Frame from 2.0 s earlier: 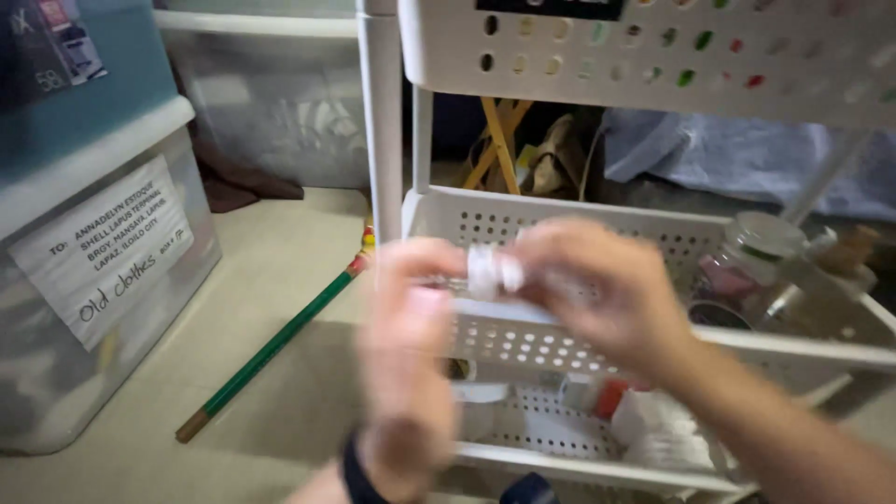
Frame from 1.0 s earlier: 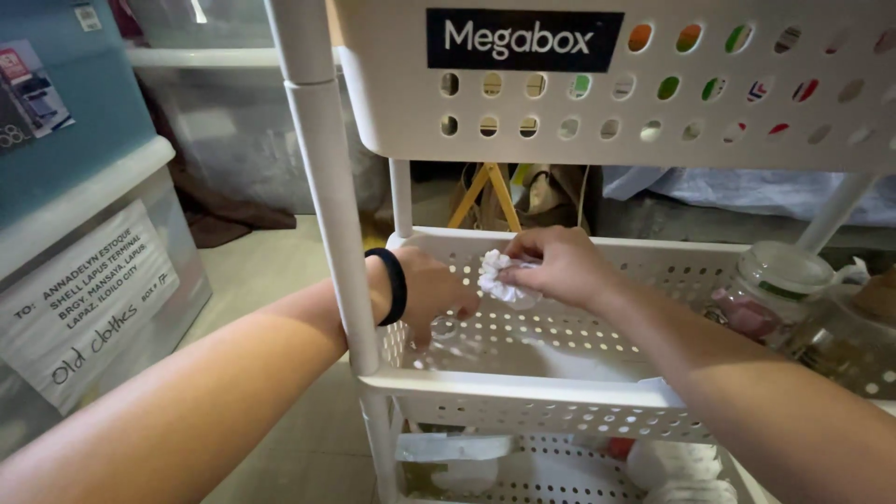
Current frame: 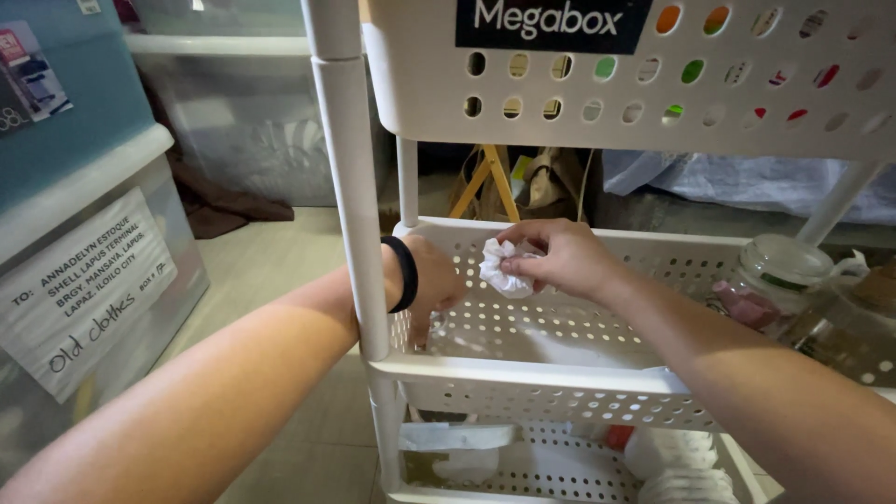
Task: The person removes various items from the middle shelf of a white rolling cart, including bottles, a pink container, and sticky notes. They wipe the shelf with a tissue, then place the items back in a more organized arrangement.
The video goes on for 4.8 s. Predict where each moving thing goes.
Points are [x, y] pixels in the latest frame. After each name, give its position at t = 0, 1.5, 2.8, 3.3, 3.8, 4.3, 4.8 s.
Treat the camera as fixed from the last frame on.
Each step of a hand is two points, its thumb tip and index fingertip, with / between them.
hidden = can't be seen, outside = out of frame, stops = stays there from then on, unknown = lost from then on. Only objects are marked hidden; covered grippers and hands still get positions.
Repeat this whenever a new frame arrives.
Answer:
crumpled white tissue: [504, 267] [524, 305] hidden [541, 338] hidden hidden hidden
white three-tier rolling cart: [627, 329] [627, 329] [616, 328] [611, 329] [610, 322] stops
left hand: [415, 349]/[434, 308] outside [378, 278]/[404, 288] [368, 276]/[400, 278] [373, 277]/[400, 287] stops
right hand: [504, 267]/[500, 244] [524, 307]/[512, 280] [451, 306]/[449, 304] [556, 338]/[551, 338] [391, 296]/[391, 297] [629, 377]/[631, 370] [520, 311]/[526, 312]

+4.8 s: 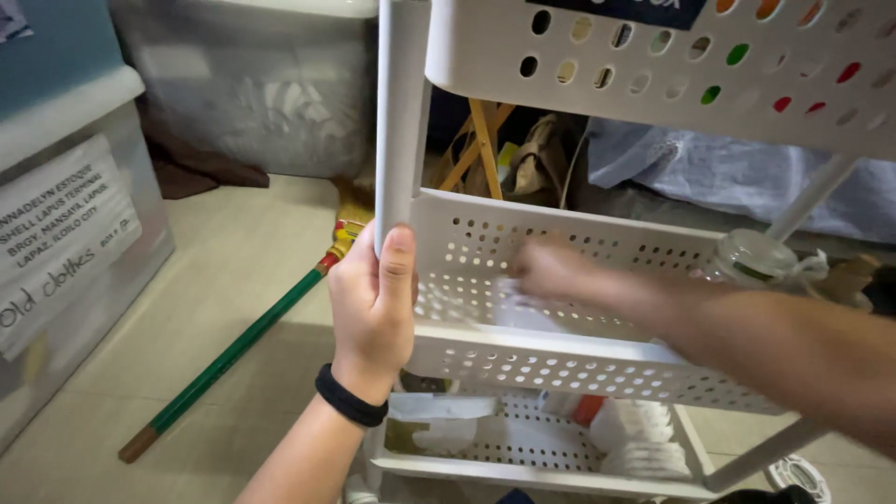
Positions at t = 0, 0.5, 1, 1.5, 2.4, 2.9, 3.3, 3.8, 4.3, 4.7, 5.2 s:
crumpled white tissue: hidden [562, 326] [604, 298] hidden hidden [583, 295] hidden hidden hidden hidden [562, 315]
white three-tier rolling cart: [616, 301] [611, 303] [607, 303] [616, 307] [612, 303] [600, 307] [603, 306] [591, 308] [615, 311] [625, 321] [640, 324]
right hand: [515, 288]/[520, 290] [578, 326]/[580, 330] [604, 290]/[615, 299] [428, 292]/[422, 286] [436, 269]/[438, 272] [596, 290]/[594, 285] [582, 286]/[591, 283] [412, 304]/[399, 294] [518, 350]/[518, 356] [560, 351]/[557, 350] [580, 319]/[550, 320]

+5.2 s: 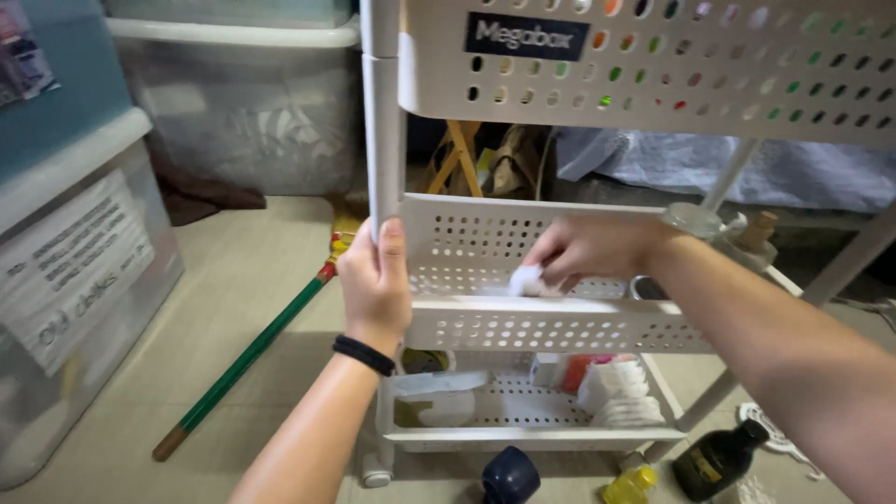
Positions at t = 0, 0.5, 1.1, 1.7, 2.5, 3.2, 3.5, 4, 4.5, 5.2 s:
crumpled white tissue: [528, 283] [586, 293] [544, 353] [546, 356] [548, 371] [547, 367] [543, 366] [432, 236] hidden hidden
white three-tier rolling cart: [581, 277] [591, 280] [592, 282] [592, 282] [592, 282] [592, 282] [592, 282] [574, 270] [554, 266] [556, 265]
left hand: [392, 221]/[402, 236] [394, 235]/[394, 239] [494, 346]/[504, 361] [496, 339]/[516, 339] [517, 353]/[522, 352] [539, 381]/[515, 332] [542, 392]/[538, 341] [413, 238]/[393, 209] [394, 276]/[420, 262] [397, 277]/[416, 279]
right hand: [542, 284]/[519, 289] [615, 285]/[584, 261] [585, 341]/[571, 313] [584, 349]/[571, 326] [580, 356]/[563, 340] [566, 353]/[530, 340] [561, 367]/[533, 350] [448, 245]/[430, 230] [462, 269]/[465, 275] [588, 267]/[587, 266]

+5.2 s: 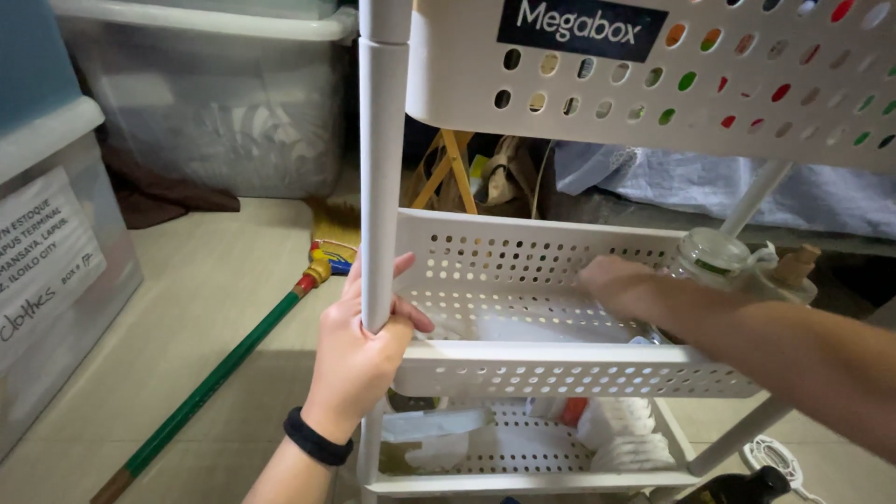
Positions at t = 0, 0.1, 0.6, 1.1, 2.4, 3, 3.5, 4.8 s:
crumpled white tissue: hidden hidden hidden [490, 323] hidden [497, 302] hidden hidden
white three-tier rolling cart: [588, 315] [590, 313] [587, 318] [577, 316] [596, 318] [599, 316] [601, 322] [612, 335]
left hand: [397, 324]/[420, 327] [398, 323]/[419, 329] [394, 323]/[413, 325] [391, 320]/[405, 318] [400, 309]/[403, 315] [401, 304]/[378, 258] [399, 313]/[395, 260] [402, 312]/[399, 280]
right hand: [602, 301]/[600, 299] [604, 298]/[599, 294] [460, 311]/[454, 301] [512, 359]/[527, 354] [525, 359]/[520, 352] [515, 298]/[488, 291] [501, 315]/[494, 305] [593, 459]/[591, 462]

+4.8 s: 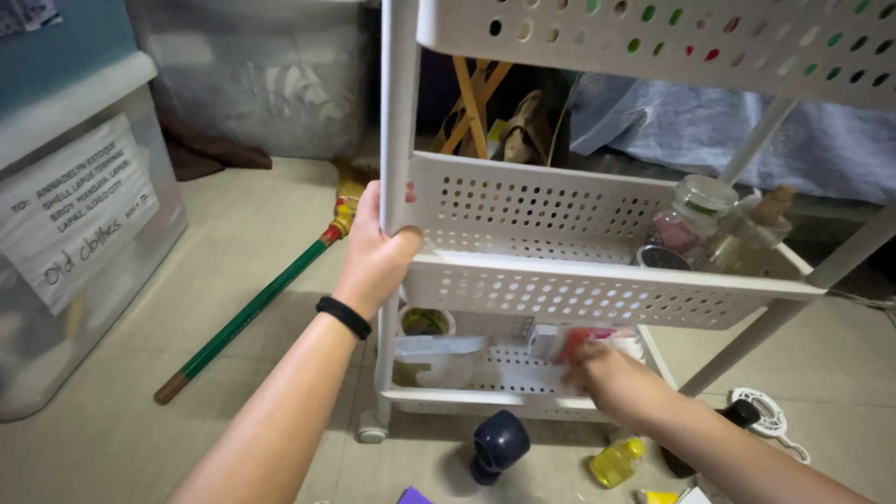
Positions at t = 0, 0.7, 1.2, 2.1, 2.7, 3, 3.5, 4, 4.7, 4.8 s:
crumpled white tissue: hidden [543, 180] hidden hidden [655, 245] [715, 264] [731, 216] [591, 206] hidden hidden
white three-tier rolling cart: [595, 249] [592, 231] [563, 225] [564, 232] [590, 234] [588, 235] [576, 231] [578, 195] [565, 218] [561, 223]
left hand: [412, 225]/[410, 197] [406, 226]/[405, 194] [404, 228]/[408, 187] [404, 230]/[404, 183] [402, 230]/[401, 211] [401, 230]/[404, 220] [405, 248]/[411, 245] [408, 224]/[440, 242] [456, 189]/[467, 175] [453, 207]/[462, 186]
right hand: [580, 368]/[579, 372] [554, 179]/[547, 173] [481, 232]/[478, 228] [558, 270]/[563, 279] [686, 245]/[655, 231] [745, 266]/[707, 242] [765, 231]/[751, 225] [594, 201]/[589, 200] [529, 245]/[524, 241] [564, 242]/[564, 244]

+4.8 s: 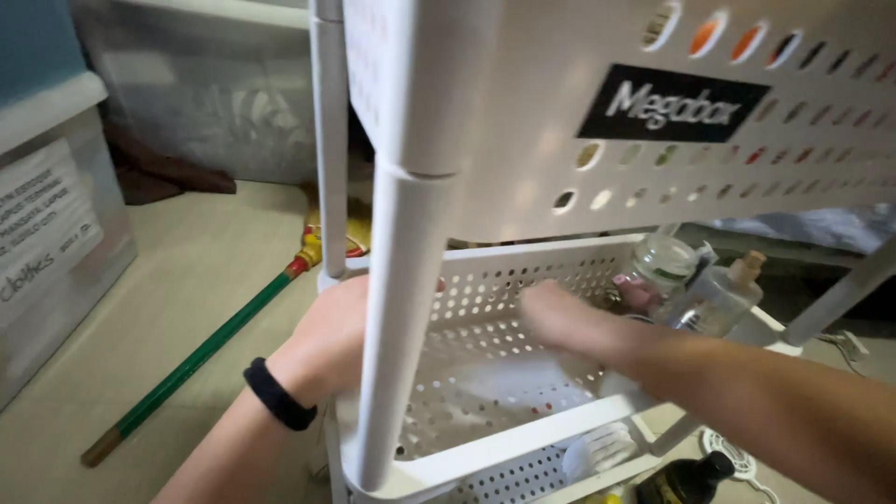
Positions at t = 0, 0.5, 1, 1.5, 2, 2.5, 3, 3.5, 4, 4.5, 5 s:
crumpled white tissue: hidden hidden hidden [554, 362] [531, 369] [499, 377] [454, 390] [584, 431] [620, 503] outside outside
white three-tier rolling cart: [546, 357] [552, 354] [547, 346] [544, 341] [552, 358] [549, 351] [560, 345] [572, 356] [554, 326] [556, 335] [558, 340]
left hand: [413, 334]/[425, 304] [411, 335]/[416, 306] [416, 302]/[429, 288] [417, 302]/[426, 290] [412, 333]/[414, 306] [416, 333]/[430, 286] [332, 318]/[375, 296] [388, 455]/[406, 381] [346, 375]/[367, 337] [357, 400]/[358, 375] outside/[266, 502]
right hand: [543, 325]/[543, 326] [384, 375]/[376, 364] [494, 348]/[497, 343] [553, 357]/[542, 343] [398, 440]/[404, 436] [433, 394]/[420, 397] [476, 379]/[442, 384] [618, 431]/[574, 410] outside/[602, 473] outside outside

